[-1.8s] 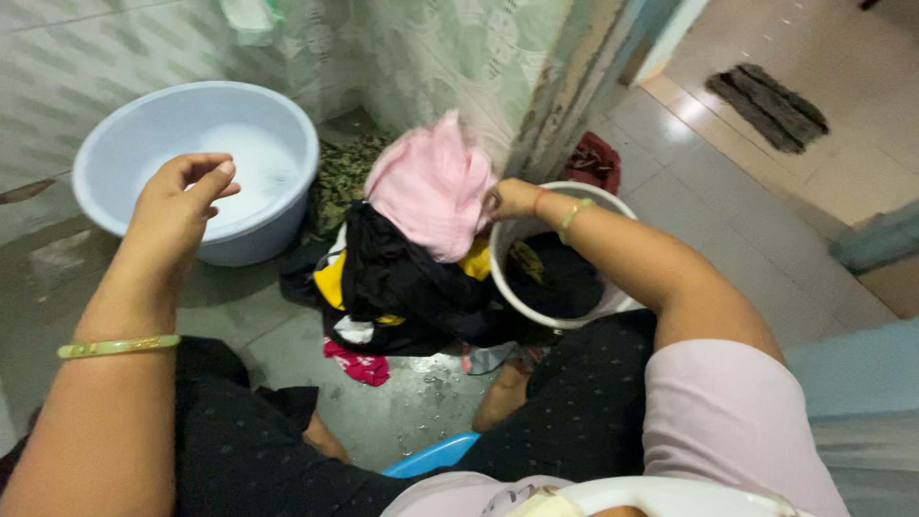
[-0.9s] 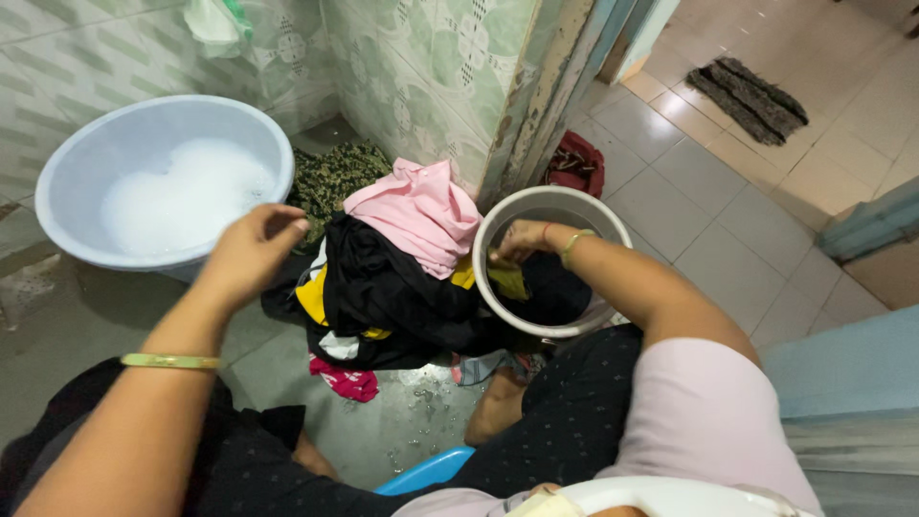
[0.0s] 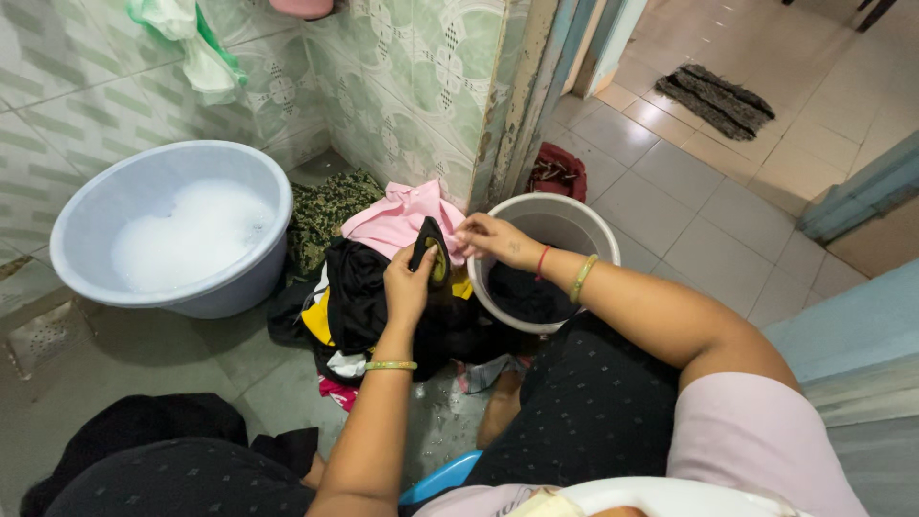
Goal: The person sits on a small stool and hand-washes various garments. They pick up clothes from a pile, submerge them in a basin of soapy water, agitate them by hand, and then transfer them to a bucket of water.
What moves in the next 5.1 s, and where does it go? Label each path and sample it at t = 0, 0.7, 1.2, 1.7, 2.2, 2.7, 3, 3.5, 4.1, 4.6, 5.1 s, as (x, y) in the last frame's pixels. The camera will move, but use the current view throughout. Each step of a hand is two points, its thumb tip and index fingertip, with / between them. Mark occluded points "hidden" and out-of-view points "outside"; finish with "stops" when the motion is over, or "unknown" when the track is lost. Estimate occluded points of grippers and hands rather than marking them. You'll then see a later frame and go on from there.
olive green sock: (429, 251) (444, 245) (447, 252) (448, 251) (437, 256) (446, 268) (429, 254) (464, 281) (458, 366) stops
large black garment: (526, 294) (526, 294) (526, 294) (526, 294) (526, 294) (526, 294) (526, 294) (526, 294) (527, 283) (501, 235) (441, 200)
left hand: (434, 248)/(429, 243) (432, 247)/(435, 244) (424, 243)/(445, 239) (436, 254)/(446, 251) (426, 265)/(423, 246) (435, 269)/(451, 249) (419, 249)/(440, 240) (386, 269)/(387, 270) (373, 266)/(379, 261) (461, 289)/(436, 248) (326, 234)/(345, 210)
right hand: (461, 235)/(456, 237) (464, 238)/(448, 235) (462, 241)/(466, 230) (461, 252)/(450, 233) (459, 252)/(439, 232) (455, 256)/(434, 245) (455, 242)/(451, 242) (464, 240)/(456, 246) (566, 309)/(561, 299) (527, 196)/(521, 178) (545, 144)/(531, 126)

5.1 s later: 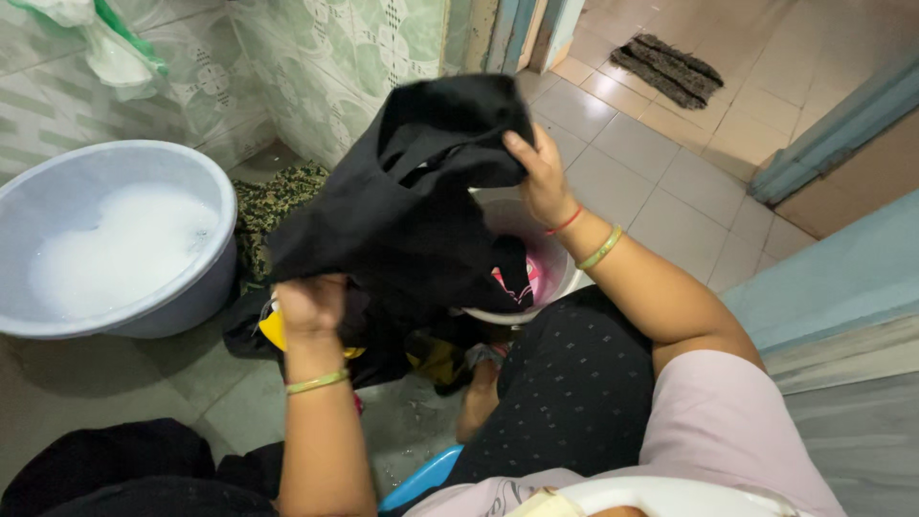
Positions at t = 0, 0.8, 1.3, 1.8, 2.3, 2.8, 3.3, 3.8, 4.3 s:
large black garment: (402, 201) (342, 312) (284, 307) (287, 294) (361, 261) (325, 277) (319, 273) (324, 273) (305, 268)
black sock with pink stripes: hidden hidden hidden hidden hidden (477, 266) (498, 258) (511, 252) (463, 242)
left hand: (281, 241)/(302, 214) (245, 291)/(228, 294) (127, 298)/(124, 276) (97, 313)/(122, 267) (306, 243)/(298, 252) (392, 307)/(376, 279) (355, 278)/(348, 258) (358, 298)/(352, 267) (350, 300)/(342, 307)
right hand: (510, 135)/(495, 117) (426, 293)/(422, 278) (426, 271)/(420, 260) (465, 154)/(441, 158) (447, 235)/(452, 231) (495, 265)/(491, 258) (509, 296)/(492, 273) (479, 274)/(483, 278) (473, 225)/(467, 221)

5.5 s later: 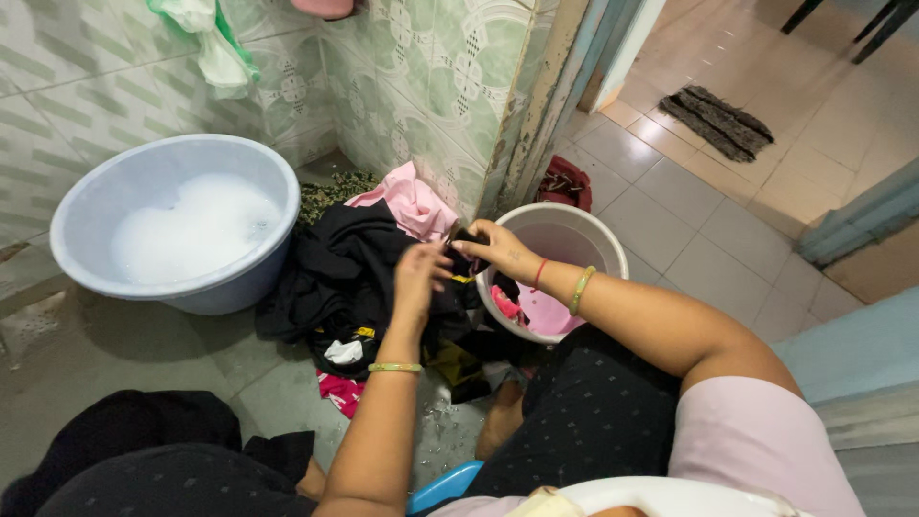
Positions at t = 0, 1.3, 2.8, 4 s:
black sock with pink stripes: (464, 247) (458, 249) (450, 255) (439, 244)
right hand: (462, 246)/(467, 247) (469, 236)/(469, 231) (466, 247)/(449, 234) (465, 242)/(468, 234)

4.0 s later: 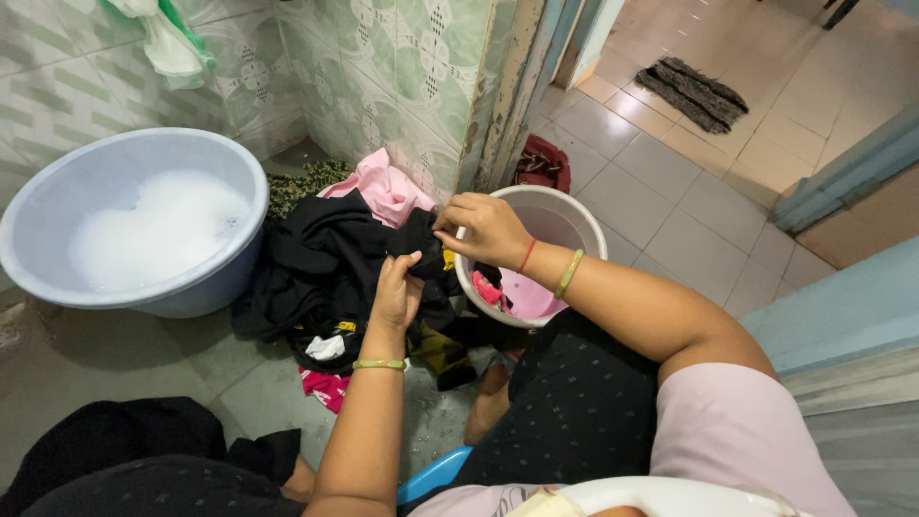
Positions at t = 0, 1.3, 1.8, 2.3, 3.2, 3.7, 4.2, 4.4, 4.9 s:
black sock with pink stripes: (416, 238) (425, 402) stops
black sock with pink stripes: (488, 274) (488, 274) (490, 263) (458, 244) (446, 240) (458, 244) (455, 243) stops
left hand: (418, 253)/(418, 237) (362, 261)/(359, 259) (364, 257)/(363, 252) (456, 292)/(453, 262) (427, 243)/(430, 238) (447, 246)/(445, 239) (464, 261)/(464, 252) (435, 248)/(435, 243) (449, 259)/(450, 244)
right hand: (439, 237)/(442, 229) (493, 252)/(492, 247) (485, 254)/(489, 258) (466, 204)/(470, 208) (460, 237)/(458, 236) (462, 230)/(453, 230) (466, 231)/(464, 228) (462, 230)/(454, 221) (462, 228)/(457, 223)

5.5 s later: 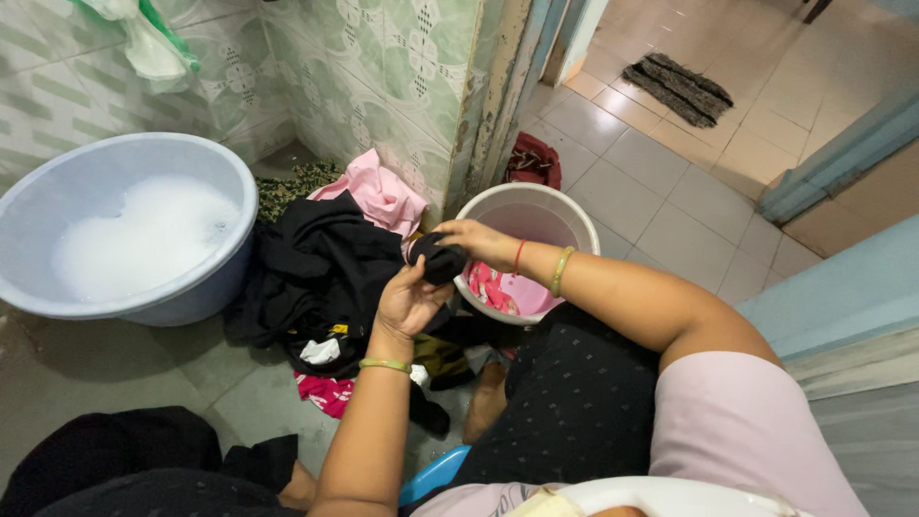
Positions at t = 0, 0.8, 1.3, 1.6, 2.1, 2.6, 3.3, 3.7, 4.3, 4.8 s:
black sock with pink stripes: (437, 257) (425, 248) (427, 247) (413, 244) (428, 380) stops
pink cartoon-print sock: (490, 287) (490, 287) (490, 287) (490, 287) (490, 287) (480, 285) (378, 276) (351, 301) stops
white bucket with pink bottom: (526, 254) (526, 254) (526, 254) (526, 254) (526, 254) (526, 254) (526, 254) (516, 260) (454, 270) (220, 183)
left hand: (419, 256)/(433, 248) (414, 254)/(423, 255) (402, 242)/(413, 249) (363, 247)/(366, 260) (373, 260)/(352, 256) (376, 265)/(374, 260) (358, 256)/(355, 237) (334, 266)/(308, 251) (373, 278)/(384, 288) (178, 299)/(156, 275)
right hand: (444, 242)/(434, 241) (436, 242)/(439, 232) (444, 234)/(444, 224) (471, 211)/(466, 210) (495, 260)/(489, 256) (485, 302)/(483, 306) (438, 235)/(426, 218) (534, 210)/(547, 181) (488, 203)/(492, 196) (444, 219)/(437, 196)

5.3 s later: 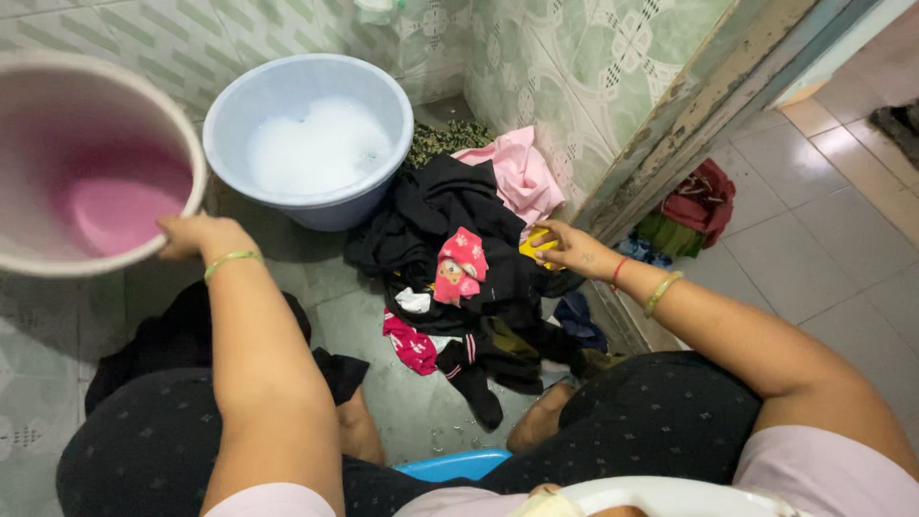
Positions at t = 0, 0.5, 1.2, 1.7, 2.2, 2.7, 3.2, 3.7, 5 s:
white bucket with pink bottom: (89, 164) (208, 216) hidden hidden hidden hidden hidden hidden hidden
olive green garment: (668, 234) (668, 234) (707, 209) (715, 208) (737, 216) (741, 223) (777, 169) (805, 187) (805, 187)
dull red garment: (701, 198) (701, 198) (701, 198) (701, 198) (752, 176) (743, 185) (787, 251) (801, 276) (742, 216)
brown and white patterned cloth: (692, 187) (692, 187) (692, 187) (692, 187) (738, 173) (729, 182) (744, 218) (749, 215) (709, 326)
left hand: (159, 222)/(160, 234) (240, 245)/(237, 250) (494, 221)/(488, 197) (510, 238)/(512, 223) (521, 240)/(526, 228) (514, 246)/(519, 237) (518, 250)/(522, 239) (513, 250)/(519, 241) (524, 248)/(530, 240)
right hand: (542, 258)/(534, 231) (571, 273)/(564, 259) (669, 257)/(677, 225) (670, 243)/(682, 226) (685, 217)/(690, 212) (688, 224)/(690, 210) (699, 276)/(706, 264) (727, 233)/(789, 226) (783, 196)/(770, 187)

